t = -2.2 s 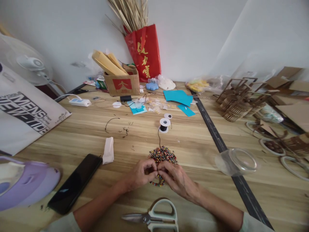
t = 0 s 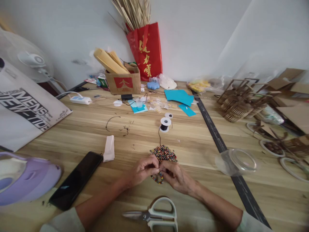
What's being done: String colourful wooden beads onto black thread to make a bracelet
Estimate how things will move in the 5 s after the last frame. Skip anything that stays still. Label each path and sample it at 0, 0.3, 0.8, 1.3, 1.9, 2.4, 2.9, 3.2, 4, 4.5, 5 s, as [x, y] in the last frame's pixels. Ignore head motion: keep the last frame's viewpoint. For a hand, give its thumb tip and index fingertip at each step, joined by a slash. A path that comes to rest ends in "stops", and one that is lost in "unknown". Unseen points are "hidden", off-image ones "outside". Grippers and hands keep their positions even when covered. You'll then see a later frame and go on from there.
colourful beaded bracelet on black thread: [157, 177] [155, 174] [153, 181] [154, 187] [153, 185] [153, 185] [154, 182] [154, 182] [155, 182] [156, 182] [156, 179]
left hand: [159, 170]/[156, 174] [159, 169]/[154, 170] [160, 173]/[156, 173] [160, 177]/[156, 180] [159, 175]/[154, 175] [158, 175]/[154, 176] [159, 171]/[155, 175] [159, 172]/[154, 174] [157, 173]/[157, 173] [156, 170]/[157, 173] [158, 168]/[157, 173]
right hand: [160, 172]/[161, 177] [161, 168]/[160, 173] [161, 172]/[159, 175] [160, 175]/[155, 174] [161, 172]/[158, 173] [161, 172]/[158, 174] [161, 173]/[158, 176] [161, 176]/[156, 176] [159, 171]/[159, 173] stops

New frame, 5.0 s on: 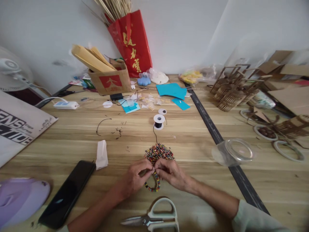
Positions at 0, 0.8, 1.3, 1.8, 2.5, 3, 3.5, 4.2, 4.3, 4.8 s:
colourful beaded bracelet on black thread: [153, 182] [153, 176] [153, 176] [151, 178] [150, 181] [149, 180] [156, 175] [153, 171] stops
left hand: [153, 170]/[153, 175] [151, 167]/[149, 170] [154, 167]/[152, 171] [154, 166]/[150, 176] [156, 167]/[149, 177] [157, 167]/[152, 178] [152, 169]/[160, 166] [155, 173]/[154, 171] stops
right hand: [155, 172]/[157, 174] [159, 172]/[160, 175] [158, 172]/[159, 175] [157, 178]/[156, 180] [157, 186]/[158, 188] [157, 184]/[159, 188] [158, 176]/[158, 184] [160, 172]/[158, 179] stops

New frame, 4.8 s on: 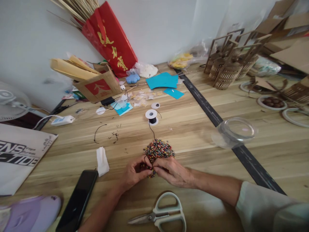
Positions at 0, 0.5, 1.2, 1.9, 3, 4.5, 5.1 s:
colourful beaded bracelet on black thread: [149, 171] [146, 170] [145, 170] [149, 178] [139, 174] stops
white-handled scissors: [158, 216] [158, 216] [158, 216] [158, 216] [157, 217] [175, 176] [172, 177]
left hand: [152, 172]/[150, 170] [150, 169]/[145, 168] [156, 174]/[151, 173] [152, 173]/[151, 171] [138, 168]/[142, 165] [137, 165]/[141, 163] [137, 166]/[141, 164]
right hand: [155, 169]/[156, 175] [155, 168]/[156, 173] [154, 170]/[158, 174] [153, 169]/[156, 175] outside/[154, 220] [174, 205]/[162, 170] [166, 194]/[157, 170]

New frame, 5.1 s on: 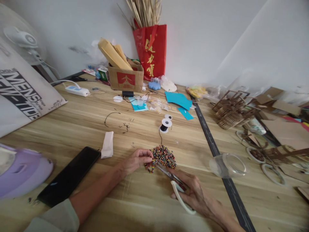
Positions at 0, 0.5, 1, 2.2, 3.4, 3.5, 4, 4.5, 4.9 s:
colourful beaded bracelet on black thread: [150, 166] [150, 168] [150, 169] [150, 168] [151, 167] [151, 167] [151, 167] [148, 158] [143, 152]
white-handled scissors: [175, 182] [171, 179] [168, 174] [168, 174] [170, 176] [170, 176] [170, 174] [166, 161] [160, 149]
left hand: [153, 160]/[152, 160] [153, 162]/[152, 162] [154, 164]/[154, 162] [154, 163]/[154, 162] [153, 166]/[154, 163] [153, 166]/[154, 162] [153, 166]/[153, 161] [149, 154]/[148, 151] [145, 147]/[144, 145]
right hand: [171, 194]/[165, 171] [169, 188]/[163, 168] [167, 182]/[161, 166] [167, 182]/[161, 164] [170, 186]/[163, 168] [169, 184]/[162, 166] [170, 181]/[163, 165] [166, 166]/[158, 155] [160, 153]/[156, 148]

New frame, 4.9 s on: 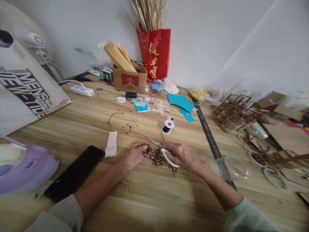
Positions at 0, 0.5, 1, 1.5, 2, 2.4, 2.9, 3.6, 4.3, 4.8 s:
colourful beaded bracelet on black thread: [147, 152] [147, 151] [148, 155] [150, 157] [149, 159] [147, 160] [149, 161] [150, 161] [150, 158] [148, 157]
white-handled scissors: [164, 150] [176, 165] [171, 191] [170, 190] [170, 190] [175, 176] [171, 172] [174, 171] [166, 164] [163, 158]
left hand: [149, 147]/[148, 145] [148, 147]/[149, 144] [152, 149]/[151, 147] [156, 154]/[154, 154] [156, 152]/[153, 156] [155, 151]/[151, 155] [158, 154]/[156, 153] [158, 158]/[154, 156] [156, 155]/[152, 152] [154, 152]/[148, 149]
right hand: [164, 154]/[159, 149] [178, 169]/[173, 161] [179, 196]/[170, 189] [174, 197]/[168, 191] [175, 198]/[168, 189] [174, 183]/[172, 173] [170, 177]/[169, 169] [172, 177]/[170, 166] [168, 170]/[163, 156] [164, 164]/[159, 151]

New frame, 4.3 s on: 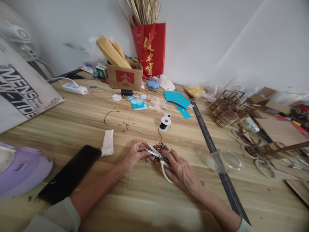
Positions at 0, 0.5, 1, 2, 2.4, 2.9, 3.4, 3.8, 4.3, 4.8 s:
colourful beaded bracelet on black thread: [147, 155] [145, 155] [141, 149] [151, 155] [152, 157] [150, 157] [146, 152] [144, 152] stops
white-handled scissors: [163, 160] [160, 155] [155, 147] [159, 149] [161, 147] [162, 145] [163, 153] [162, 149] [163, 146] [161, 145]
left hand: [153, 152]/[149, 149] [151, 149]/[145, 146] [145, 142]/[142, 139] [154, 152]/[152, 151] [154, 153]/[153, 154] [152, 152]/[152, 155] [145, 146]/[147, 147] [145, 145]/[146, 147] stops
right hand: [165, 166]/[160, 152] [162, 161]/[156, 148] [157, 152]/[152, 145] [154, 159]/[153, 147] [156, 157]/[155, 148] [158, 153]/[156, 143] [162, 159]/[160, 146] [164, 153]/[160, 144] [166, 151]/[160, 142] [164, 148]/[159, 142]

